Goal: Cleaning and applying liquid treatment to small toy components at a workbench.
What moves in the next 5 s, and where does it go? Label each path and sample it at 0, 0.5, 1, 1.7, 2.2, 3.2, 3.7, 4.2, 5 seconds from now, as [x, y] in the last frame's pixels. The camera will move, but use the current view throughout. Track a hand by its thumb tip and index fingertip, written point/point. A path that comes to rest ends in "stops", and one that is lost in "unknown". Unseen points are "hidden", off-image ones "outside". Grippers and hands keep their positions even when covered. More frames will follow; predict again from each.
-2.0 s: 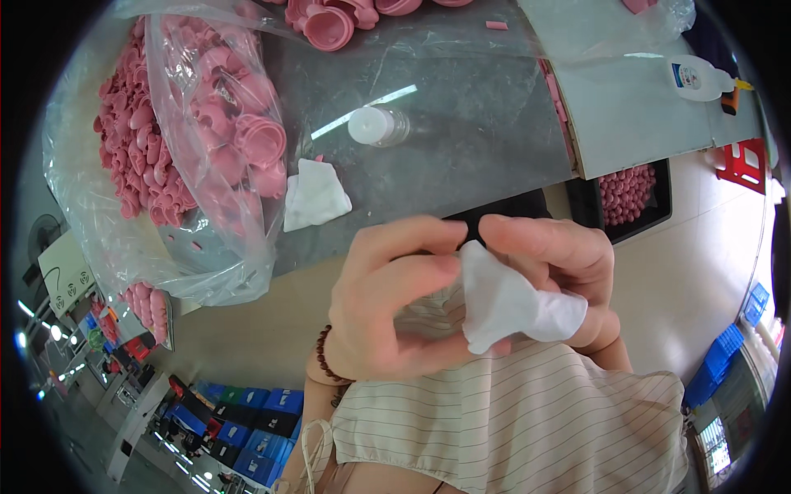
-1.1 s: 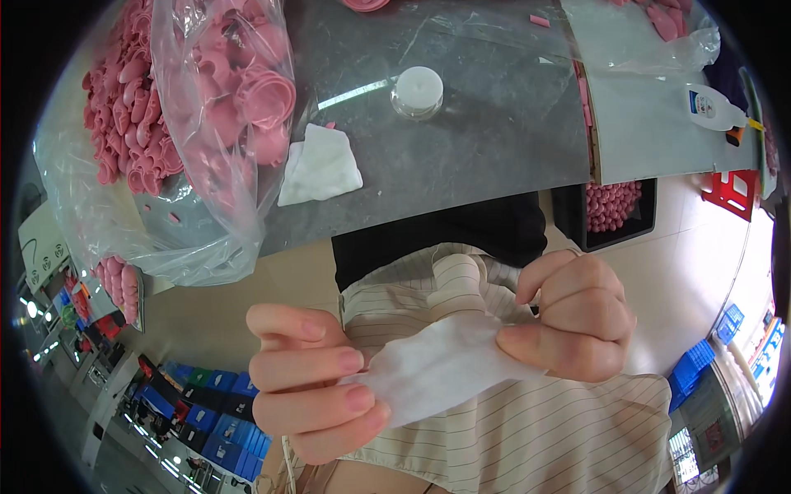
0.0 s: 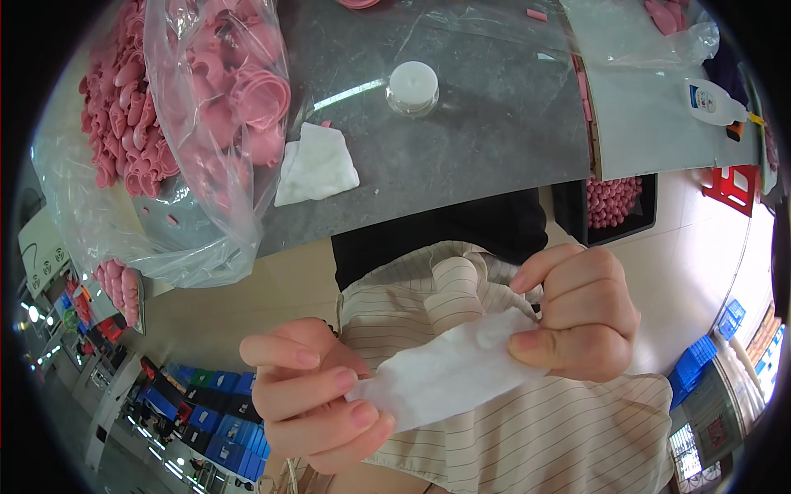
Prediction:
white cloth wipe: [447, 370] [439, 367] [467, 368] [469, 355] [454, 297] [470, 381] [466, 379] [466, 390] [461, 355]
left hand: [376, 409]/[388, 431] [387, 395]/[399, 419] [384, 405]/[394, 426] [418, 358]/[395, 342] [490, 356]/[457, 328] [517, 354]/[480, 312] [492, 364]/[470, 341] [497, 374]/[467, 339] [385, 276]/[423, 259]
right hand: [500, 357]/[523, 334] [486, 361]/[491, 352] [544, 372]/[547, 325] [518, 393]/[466, 256] [464, 363]/[453, 261] [453, 344]/[466, 265] [448, 332]/[483, 260] [447, 341]/[456, 271] [479, 378]/[432, 283]

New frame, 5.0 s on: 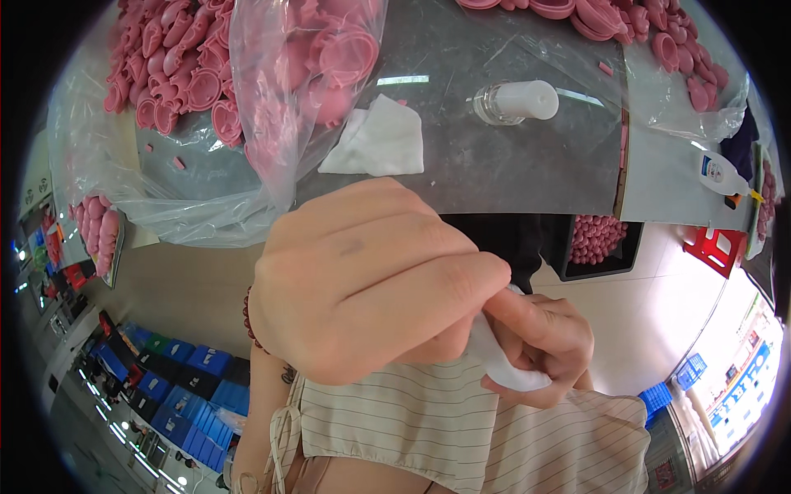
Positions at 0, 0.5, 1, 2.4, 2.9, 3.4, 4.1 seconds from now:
white cloth wipe: [492, 354] [480, 356] [474, 353] [469, 356] [471, 370] [467, 371] [477, 420]
left hand: [430, 268]/[485, 258] [416, 268]/[465, 254] [413, 261]/[461, 252] [426, 277]/[460, 260] [411, 281]/[467, 274] [478, 334]/[471, 282] [463, 383]/[415, 349]
right hand: [486, 381]/[477, 283] [482, 375]/[460, 281] [478, 370]/[454, 274] [462, 358]/[450, 281] [468, 387]/[452, 297] [471, 398]/[454, 302] [527, 435]/[424, 347]

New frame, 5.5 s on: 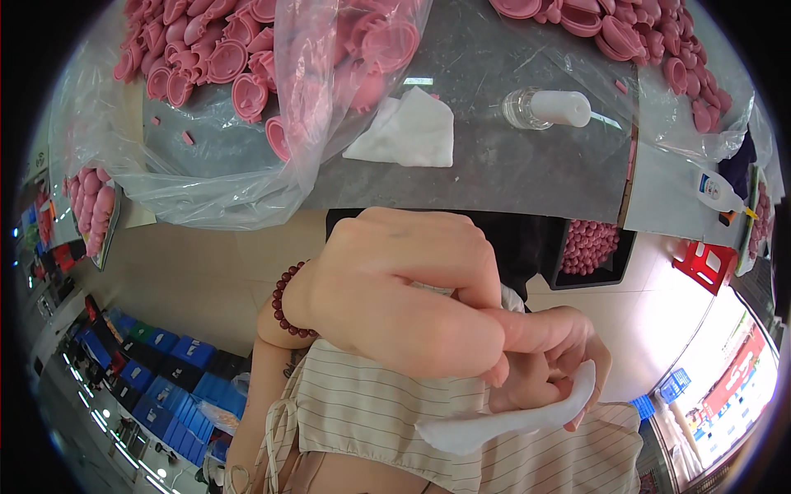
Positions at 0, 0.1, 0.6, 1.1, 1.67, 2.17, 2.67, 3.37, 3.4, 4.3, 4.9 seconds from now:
white cloth wipe: [507, 422] [503, 425] [504, 423] [499, 421] [505, 419] [496, 421] [499, 426] [495, 430] [495, 429] [480, 423] [519, 299]
left hand: [476, 373]/[431, 336] [467, 370]/[427, 339] [461, 348]/[435, 339] [494, 353]/[480, 315] [488, 313]/[512, 320] [437, 303]/[467, 314] [438, 311]/[462, 319] [445, 310]/[467, 324] [448, 308]/[470, 323] [442, 310]/[449, 317] [199, 302]/[356, 347]
right hand: [561, 430]/[454, 332] [567, 430]/[455, 339] [581, 403]/[456, 334] [553, 425]/[442, 312] [553, 419]/[441, 316] [545, 435]/[418, 318] [549, 440]/[421, 328] [544, 447]/[418, 311] [540, 445]/[420, 307] [523, 440]/[403, 304] [548, 373]/[521, 329]

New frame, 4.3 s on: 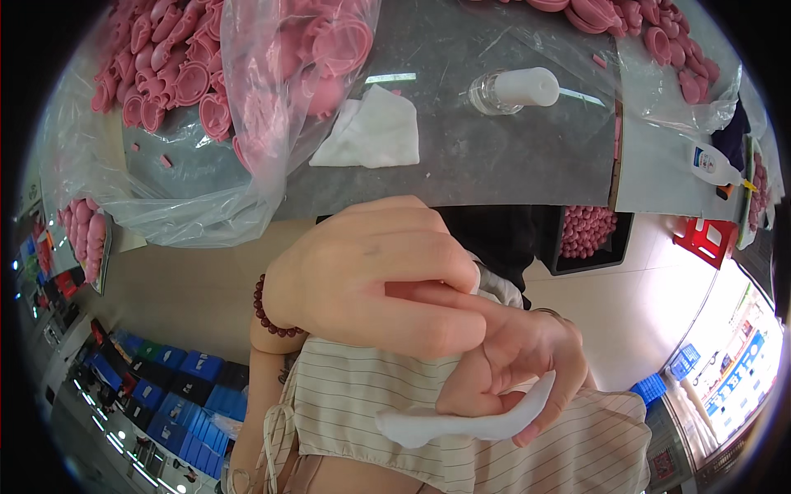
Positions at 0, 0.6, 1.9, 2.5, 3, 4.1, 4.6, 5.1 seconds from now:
white cloth wipe: [467, 426] [498, 298] [500, 251] [612, 122] [598, 118] stops
left hand: [428, 309]/[432, 318] [180, 320]/[331, 356] [199, 308]/[292, 121] [207, 410]/[209, 169] [370, 407]/[335, 257] [515, 286]/[485, 314] [417, 235]/[501, 263] [450, 323]/[519, 298]
right hand: [518, 440]/[385, 307] [537, 373]/[508, 326] [530, 296]/[527, 284] [601, 143]/[610, 112] [464, 379]/[514, 374] [430, 387]/[472, 384] [437, 387]/[475, 382] [430, 393]/[468, 385]

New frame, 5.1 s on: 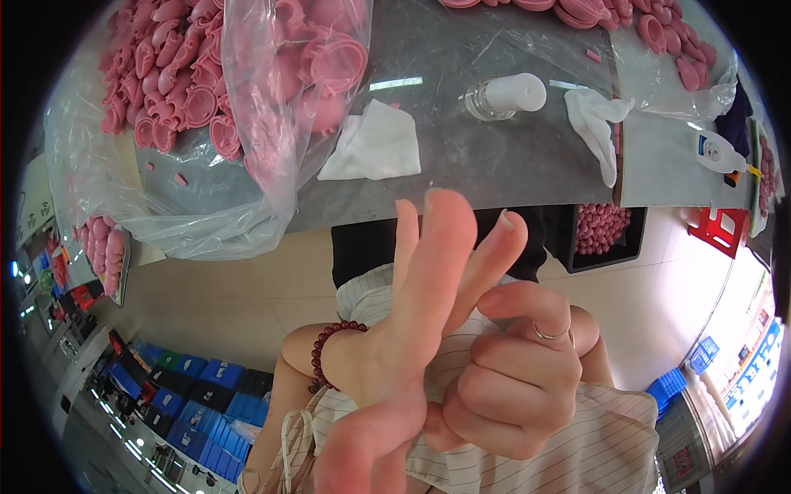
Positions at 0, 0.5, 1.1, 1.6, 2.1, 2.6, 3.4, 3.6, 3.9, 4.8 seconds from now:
white cloth wipe: [596, 123] [596, 123] [596, 123] [501, 199] [459, 240] [522, 274] [599, 102] [599, 102] [599, 102] [575, 94]
left hand: [462, 327]/[526, 301] [383, 377]/[398, 341] [292, 416]/[283, 202] [233, 386]/[273, 179] [237, 360]/[291, 178] [242, 386]/[291, 174] [345, 479]/[327, 261] outside/[352, 273] [335, 486]/[269, 313] [246, 332]/[375, 143]
right hand: [447, 395]/[484, 386] [443, 394]/[480, 383] [540, 300]/[565, 275] [585, 215]/[582, 189] [533, 269]/[514, 252] [570, 271]/[560, 280] [487, 364]/[520, 350] [478, 374]/[511, 354] [506, 346]/[526, 347] [592, 129]/[595, 107]

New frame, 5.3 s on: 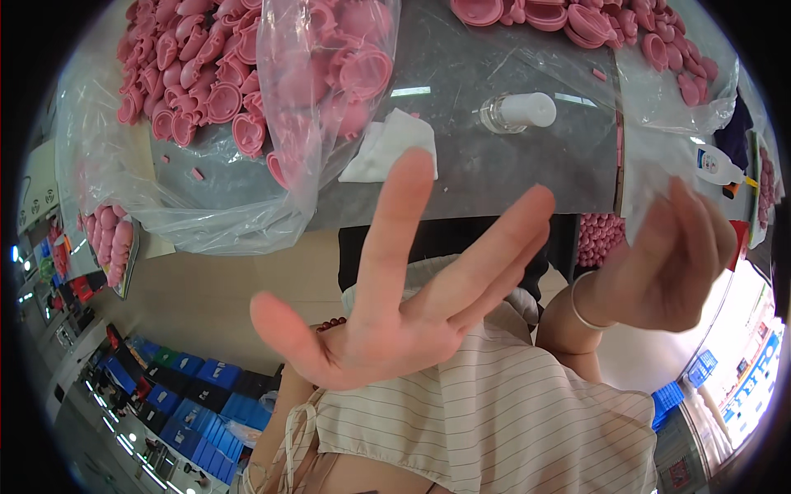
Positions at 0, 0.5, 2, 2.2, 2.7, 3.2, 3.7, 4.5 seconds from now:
white cloth wipe: [653, 188] [590, 123] stops
left hand: [275, 292]/[403, 146] [285, 291]/[408, 145] [413, 480]/[514, 355] [395, 446]/[432, 304] [352, 422]/[386, 248] [280, 398]/[379, 180] [330, 428]/[445, 169] [325, 468]/[413, 203]
right hand: [642, 185]/[655, 165] [565, 330]/[605, 278] [468, 428]/[513, 373] [490, 397]/[528, 338] [481, 364]/[520, 344] [477, 359]/[508, 340] [470, 339]/[497, 351] [453, 380]/[483, 358]

